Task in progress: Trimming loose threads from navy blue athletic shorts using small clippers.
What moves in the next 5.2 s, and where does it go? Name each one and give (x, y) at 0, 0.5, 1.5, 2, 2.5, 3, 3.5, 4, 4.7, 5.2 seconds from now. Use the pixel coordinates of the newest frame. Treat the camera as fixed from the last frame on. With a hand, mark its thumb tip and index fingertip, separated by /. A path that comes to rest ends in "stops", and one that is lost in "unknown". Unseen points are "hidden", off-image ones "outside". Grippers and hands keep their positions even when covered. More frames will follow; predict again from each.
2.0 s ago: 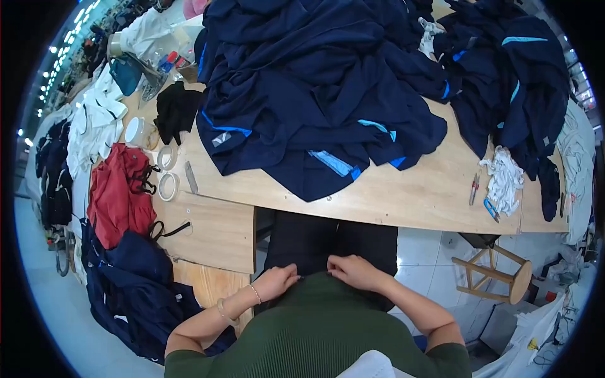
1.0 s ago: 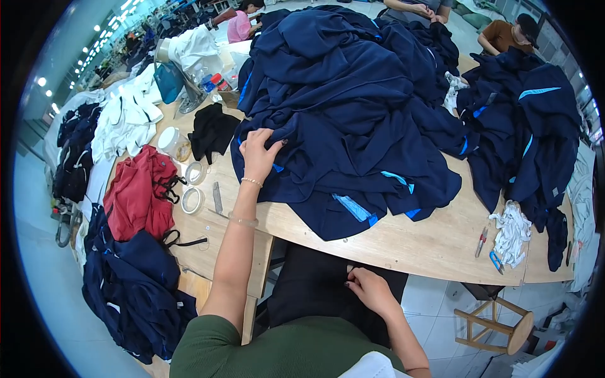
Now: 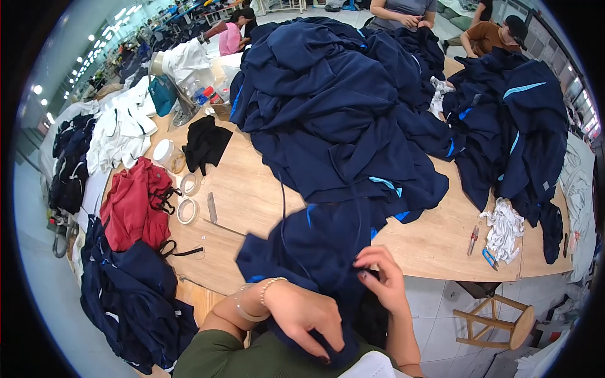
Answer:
navy blue athletic shorts: (312, 260) (284, 294) (367, 232) (371, 233) (373, 217) (375, 194) (344, 230) (309, 250) (346, 310) (368, 236)
left hand: (322, 359)/(315, 342) (187, 336)/(200, 330) (287, 233)/(290, 214) (328, 237)/(330, 229) (321, 187)/(309, 188) (271, 142)/(267, 145) (217, 185)/(224, 181) (198, 177)/(197, 175) (151, 283)/(158, 251) (305, 178)/(309, 159)
right hand: (361, 274)/(358, 267) (366, 249)/(365, 240) (469, 243)/(460, 252) (402, 220)/(400, 205) (443, 175)/(445, 184) (500, 166)/(512, 172) (493, 313)/(494, 267) (478, 286)/(491, 274) (503, 377)/(526, 342) (451, 175)/(456, 168)

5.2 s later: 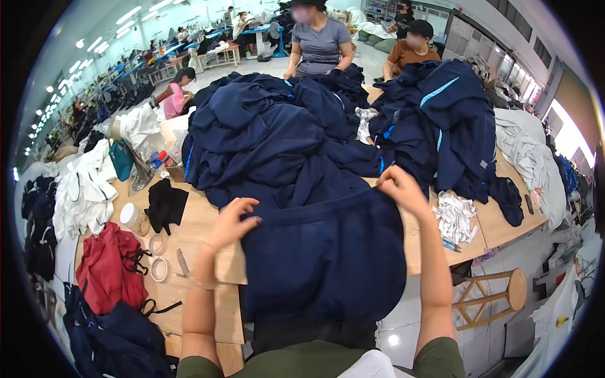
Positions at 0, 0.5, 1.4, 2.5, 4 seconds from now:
navy blue athletic shorts: (324, 260) (320, 264) (324, 265) (314, 239) (312, 253)
left hand: (257, 222)/(257, 206) (258, 274)/(246, 256) (267, 269)/(255, 253) (232, 201)/(236, 185) (235, 219)/(235, 211)
right hand: (379, 187)/(383, 180) (403, 266)/(408, 252) (395, 262)/(407, 247) (400, 182)/(398, 171) (372, 220)/(366, 212)

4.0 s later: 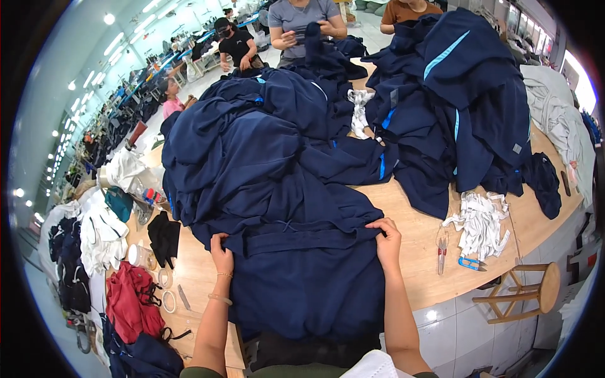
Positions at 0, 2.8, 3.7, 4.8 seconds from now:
navy blue athletic shorts: (307, 279) (316, 283) (301, 293) (308, 307)
right hand: (376, 235)/(369, 226) (371, 248)/(380, 232) (368, 240)/(372, 219) (294, 266)/(312, 262)

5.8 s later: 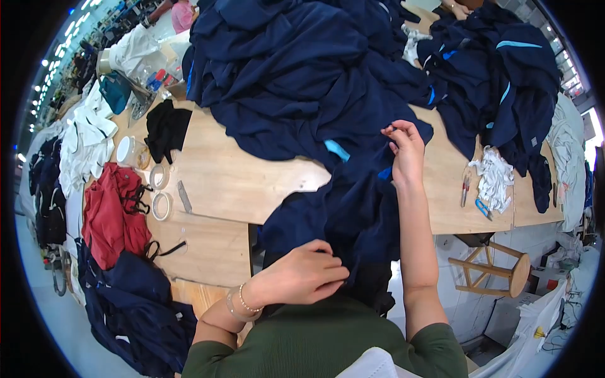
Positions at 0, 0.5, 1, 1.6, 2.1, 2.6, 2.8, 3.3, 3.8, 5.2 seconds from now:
navy blue athletic shorts: (336, 222) (340, 219) (337, 223) (351, 221) (332, 201) (341, 207) (342, 201) (337, 203) (336, 207) (344, 195)
red-handled thread clippers: (464, 191) (464, 191) (464, 191) (464, 191) (464, 191) (464, 191) (464, 191) (457, 193) (427, 193) (397, 157)
left hand: (339, 284)/(342, 279) (323, 265)/(326, 259) (312, 262)/(313, 255) (227, 218)/(213, 203) (252, 188)/(257, 163) (276, 208)/(279, 191) (288, 211)/(291, 195) (317, 220)/(323, 209) (334, 198)/(339, 182) (359, 190)/(353, 139)
right hand: (390, 132)/(393, 124) (352, 238)/(348, 241) (353, 257)/(349, 251) (478, 247)/(488, 230) (427, 201)/(432, 170) (431, 200)/(428, 187) (464, 188)/(477, 182) (457, 195)/(463, 191) (419, 197)/(416, 195) (377, 158)/(378, 158)

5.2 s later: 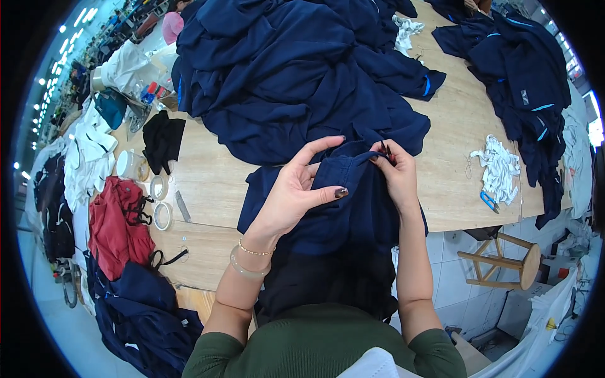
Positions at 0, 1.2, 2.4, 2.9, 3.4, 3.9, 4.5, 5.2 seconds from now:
navy blue athletic shorts: (336, 197) (325, 198) (327, 206) (328, 207) (325, 207) stops
red-handled thread clippers: (388, 153) (364, 170) (403, 165) (361, 189) (360, 181) stops
left hand: (347, 192)/(340, 138) (344, 184)/(333, 142) (325, 201)/(324, 155) (337, 203)/(336, 155) (341, 197)/(340, 154) (341, 202)/(344, 158) (339, 199)/(334, 156) (335, 194)/(329, 155)
right hand: (371, 155)/(372, 154) (362, 178)/(378, 169) (398, 159)/(393, 161) (350, 184)/(353, 181) (369, 199)/(372, 172) (363, 203)/(369, 174) (360, 192)/(360, 170) (364, 193)/(380, 184)

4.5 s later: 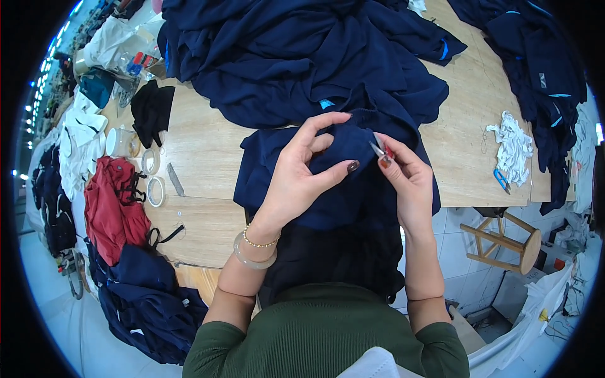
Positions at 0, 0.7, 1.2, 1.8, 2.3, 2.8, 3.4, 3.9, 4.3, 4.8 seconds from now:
red-handled thread clippers: (384, 152) (391, 158) (389, 157) (389, 166) (400, 132) (389, 167) (378, 164) (377, 156) (391, 163) (382, 160)
left hand: (349, 170)/(345, 118) (345, 163)/(339, 117) (343, 166)/(341, 119) (345, 167)/(343, 125) (335, 158)/(332, 118) (335, 160)/(335, 123) (341, 161)/(337, 122) (341, 160)/(340, 135) (335, 159)/(331, 134) (338, 163)/(334, 136)
right hand: (373, 161)/(374, 136) (379, 163)/(398, 154) (376, 160)/(395, 154) (364, 165)/(365, 142) (380, 133)/(383, 129) (376, 175)/(389, 154) (364, 172)/(377, 151) (364, 162)/(377, 141) (382, 169)/(393, 153) (374, 164)/(383, 153)

